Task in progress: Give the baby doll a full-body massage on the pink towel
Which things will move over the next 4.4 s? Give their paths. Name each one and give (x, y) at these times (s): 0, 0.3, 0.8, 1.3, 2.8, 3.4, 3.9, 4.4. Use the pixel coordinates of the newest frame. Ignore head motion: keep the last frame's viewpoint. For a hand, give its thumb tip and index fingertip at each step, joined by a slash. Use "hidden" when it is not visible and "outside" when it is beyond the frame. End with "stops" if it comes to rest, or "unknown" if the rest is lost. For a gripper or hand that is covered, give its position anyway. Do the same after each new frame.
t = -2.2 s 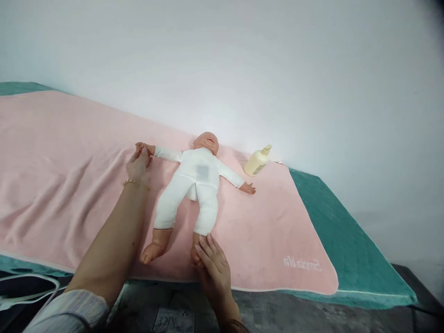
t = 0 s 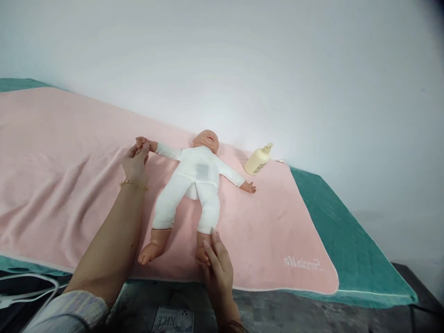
left hand: (148, 143)/(145, 141) (177, 152)/(172, 143) (194, 168)/(195, 164) (173, 150)/(169, 141) (189, 164)/(190, 158) (188, 162)/(188, 155) (143, 144)/(150, 144) (147, 143)/(153, 146)
right hand: (207, 257)/(205, 242) (209, 248)/(212, 227) (212, 210)/(214, 190) (209, 236)/(214, 212) (210, 215)/(214, 196) (206, 223)/(210, 202) (196, 255)/(194, 238) (199, 255)/(194, 238)

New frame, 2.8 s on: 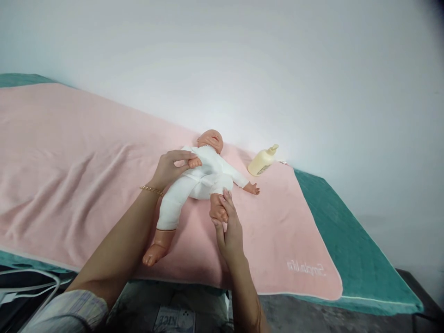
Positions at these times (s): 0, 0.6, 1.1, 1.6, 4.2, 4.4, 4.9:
left hand: (194, 164)/(195, 158) (193, 162)/(194, 155) (148, 142)/(154, 142) (151, 142)/(157, 144) (190, 155)/(187, 147) (199, 166)/(200, 161) (194, 159)/(193, 152)
right hand: (215, 217)/(220, 197) (211, 224)/(216, 204) (200, 257)/(198, 239) (203, 257)/(198, 240) (210, 227)/(208, 210) (211, 215)/(210, 198) (208, 227)/(204, 210)

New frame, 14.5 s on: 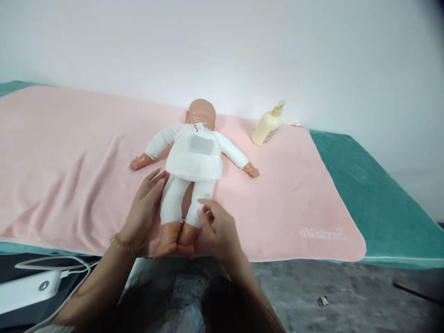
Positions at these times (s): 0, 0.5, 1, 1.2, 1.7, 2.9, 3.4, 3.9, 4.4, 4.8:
left hand: (163, 179)/(165, 169) (180, 214)/(166, 188) (179, 210)/(168, 185) (163, 169)/(158, 150) (190, 153)/(191, 165) (190, 173)/(195, 166) (191, 153)/(190, 158) (191, 142)/(189, 150) (194, 141)/(199, 141) (194, 142)/(198, 140)
right hand: (203, 210)/(197, 202) (181, 262)/(194, 212) (193, 266)/(205, 212) (203, 230)/(207, 194) (210, 153)/(204, 166) (207, 155)/(199, 164) (213, 152)/(204, 160) (214, 148)/(206, 157) (205, 137)/(200, 145) (206, 139)/(200, 143)

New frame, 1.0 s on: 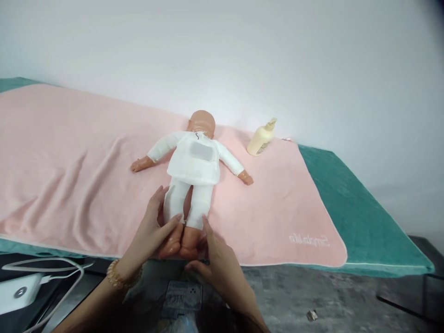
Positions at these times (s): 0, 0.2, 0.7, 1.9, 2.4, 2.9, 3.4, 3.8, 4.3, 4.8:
left hand: (178, 212)/(168, 187) (169, 171)/(165, 153) (193, 158)/(192, 169) (190, 177)/(195, 170) (193, 158)/(191, 163) (193, 148)/(191, 156) (196, 148)/(200, 148) (196, 148)/(199, 147) (198, 150)/(200, 148) (198, 152)/(199, 145)
right hand: (188, 268)/(203, 215) (200, 231)/(206, 197) (211, 159)/(204, 171) (207, 161)/(199, 169) (213, 159)/(204, 166) (214, 155)/(206, 163) (206, 145)/(200, 151) (207, 147)/(201, 150) stops

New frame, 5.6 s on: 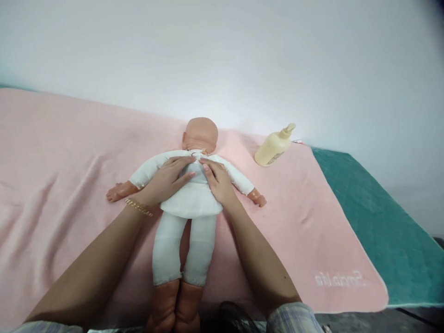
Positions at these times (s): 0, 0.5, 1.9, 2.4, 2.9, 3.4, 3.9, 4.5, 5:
left hand: (195, 172)/(196, 160) (174, 185)/(184, 192) (191, 198)/(193, 204) (190, 192)/(191, 199) (192, 185)/(193, 191) (189, 162)/(195, 164) (194, 169)/(197, 169) (194, 169)/(198, 166) (195, 170)/(197, 161)
right hand: (204, 164)/(196, 162) (207, 197)/(202, 204) (196, 201)/(198, 211) (200, 192)/(196, 199) (206, 182)/(200, 190) (213, 162)/(204, 166) (206, 161)/(200, 169) (203, 162)/(197, 168) (200, 164)/(194, 163)

